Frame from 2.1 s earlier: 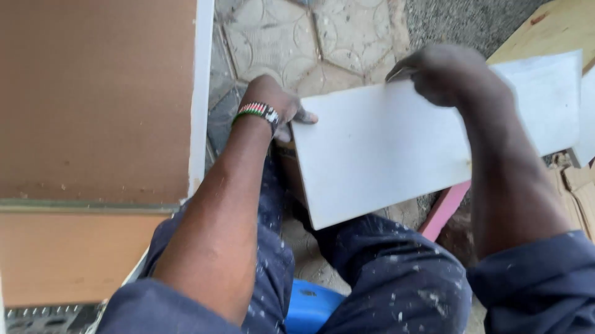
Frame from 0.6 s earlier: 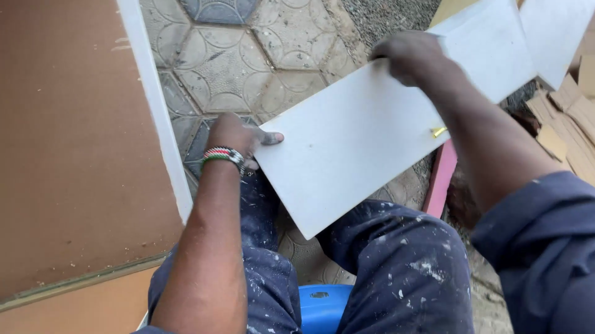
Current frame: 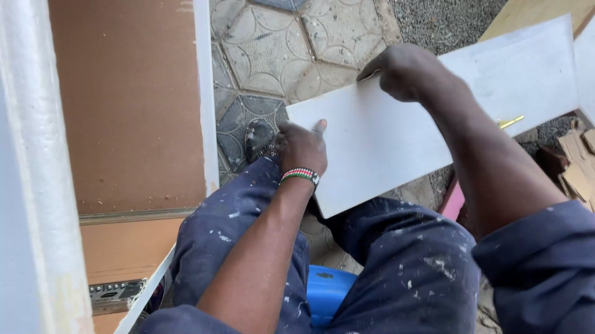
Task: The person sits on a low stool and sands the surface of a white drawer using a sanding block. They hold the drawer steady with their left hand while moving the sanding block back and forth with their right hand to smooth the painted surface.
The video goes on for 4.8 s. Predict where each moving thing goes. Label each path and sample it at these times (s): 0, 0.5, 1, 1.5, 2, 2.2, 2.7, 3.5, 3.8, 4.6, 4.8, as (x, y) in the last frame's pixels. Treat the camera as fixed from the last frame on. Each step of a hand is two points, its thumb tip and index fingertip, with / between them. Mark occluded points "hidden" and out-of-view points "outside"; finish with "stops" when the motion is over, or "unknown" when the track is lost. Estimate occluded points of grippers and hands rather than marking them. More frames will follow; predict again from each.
white drawer with gold handle: (437, 116) (438, 120) (453, 121) (446, 116) (431, 127) (422, 131) (434, 121) (433, 119) (441, 122) (439, 117) (443, 116)
dark grey square sandpaper: (370, 76) (397, 74) (412, 95) (425, 90) (432, 97) (368, 128) (422, 100) (338, 125) (385, 113) (444, 87) (344, 129)
left hand: (323, 122)/(290, 128) (325, 123)/(291, 129) (340, 103)/(332, 94) (329, 100)/(316, 107) (325, 99)/(318, 108) (313, 111)/(309, 119) (315, 87)/(307, 108) (313, 59)/(313, 91) (327, 57)/(315, 98) (335, 51)/(317, 94) (336, 44)/(321, 97)
right hand: (392, 77)/(363, 76) (408, 77)/(395, 75) (422, 116)/(409, 85) (429, 110)/(422, 77) (405, 109)/(413, 74) (346, 153)/(343, 124) (391, 101)/(398, 80) (332, 146)/(325, 122) (366, 105)/(360, 99) (335, 135)/(345, 122) (290, 147)/(311, 114)

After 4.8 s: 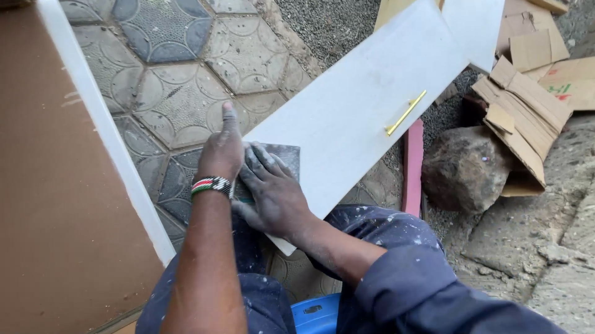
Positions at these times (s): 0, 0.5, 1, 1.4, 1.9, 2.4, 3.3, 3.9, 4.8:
white drawer with gold handle: (355, 125) (367, 120) (366, 118) (364, 121) (359, 125) (353, 132) (359, 125) (365, 120) (364, 123)
dark grey square sandpaper: (274, 167) (358, 89) (340, 132) (350, 134) (335, 131) (319, 148) (315, 152) (311, 149) (349, 132)
left hand: (228, 99)/(242, 144) (270, 141)/(260, 128) (251, 137)/(244, 151) (262, 141)/(244, 147) (275, 154)/(247, 144) (262, 139)/(256, 142) (257, 134)/(253, 141) (256, 135)/(249, 144) (264, 132)/(251, 149)
right hand: (228, 205)/(238, 165) (356, 73)/(351, 79) (341, 95)/(346, 87) (344, 113)/(360, 100) (307, 114)/(333, 99) (308, 125)/(319, 119) (301, 132)/(311, 127) (313, 120)/(314, 122) (353, 110)/(354, 116)

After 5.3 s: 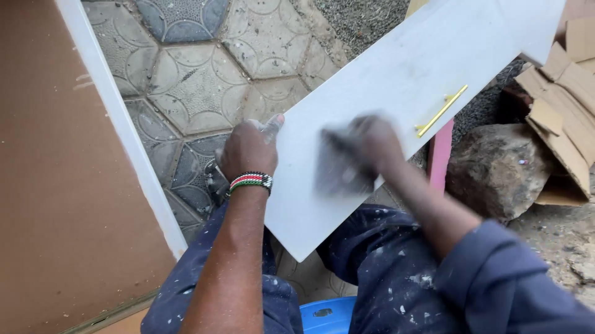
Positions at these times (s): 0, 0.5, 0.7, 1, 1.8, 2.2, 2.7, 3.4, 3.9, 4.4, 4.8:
dark grey square sandpaper: (344, 165) (339, 156) (362, 109) (298, 135) (354, 98) (307, 125) (296, 146) (325, 113) (334, 98) (398, 70) (367, 102)
left hand: (280, 115)/(262, 130) (280, 119)/(260, 136) (278, 114)/(261, 134) (266, 110)/(259, 130) (262, 87)/(262, 134) (258, 95)/(261, 135) (260, 82)/(264, 137) (268, 95)/(264, 135) (260, 87)/(273, 136) (276, 118)/(264, 82) (286, 119)/(264, 129)
right hand: (327, 140)/(347, 140) (316, 136)/(333, 119) (343, 85)/(367, 63) (279, 116)/(304, 106) (336, 68)/(355, 63) (272, 107)/(291, 93) (265, 132)/(270, 120) (309, 89)/(324, 75) (340, 75)/(349, 68) (380, 52)/(405, 30) (354, 94)/(361, 88)

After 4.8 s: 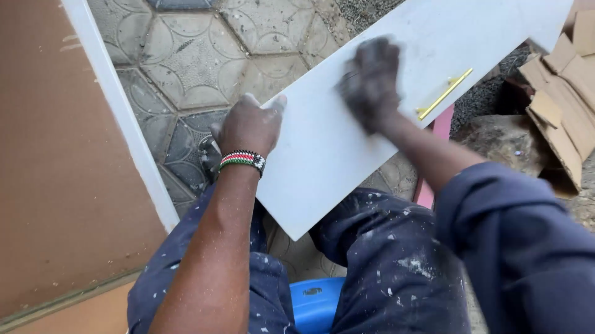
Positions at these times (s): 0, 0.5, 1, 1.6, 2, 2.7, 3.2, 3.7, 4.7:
white drawer with gold handle: (392, 93) (397, 86) (374, 87) (369, 101) (392, 123) (331, 161) (323, 176) (309, 185) (309, 127)
dark grey square sandpaper: (367, 85) (306, 151) (320, 150) (346, 149) (383, 146) (354, 176) (353, 196) (347, 260) (349, 273)
left hand: (284, 97)/(260, 107) (268, 101)/(263, 102) (256, 130)/(223, 138) (251, 147)/(233, 144) (290, 196)/(260, 179) outside/(286, 321) (271, 315)/(253, 312) (252, 252)/(239, 214) (248, 155)/(260, 148)
right hand: (355, 76)/(362, 70) (270, 138)/(281, 106) (316, 139)/(360, 118) (364, 125)/(388, 129) (404, 128)/(416, 126) (366, 163)/(363, 152) (368, 194)/(381, 165) (318, 243)/(339, 228) (302, 292)/(313, 223)

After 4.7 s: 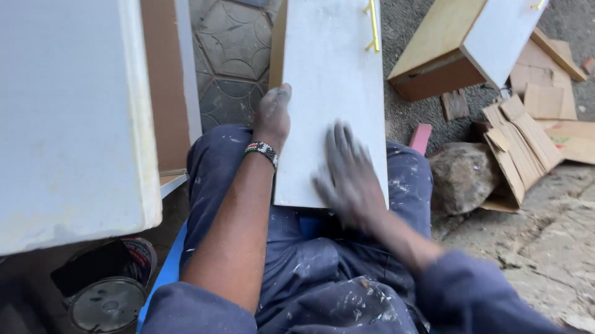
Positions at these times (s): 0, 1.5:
white drawer with gold handle: (331, 79) (329, 93)
dark grey square sandpaper: (349, 167) (323, 60)
left hand: (286, 87)/(290, 94) (279, 69)/(275, 99)
right hand: (314, 173)/(327, 132) (298, 39)/(305, 23)

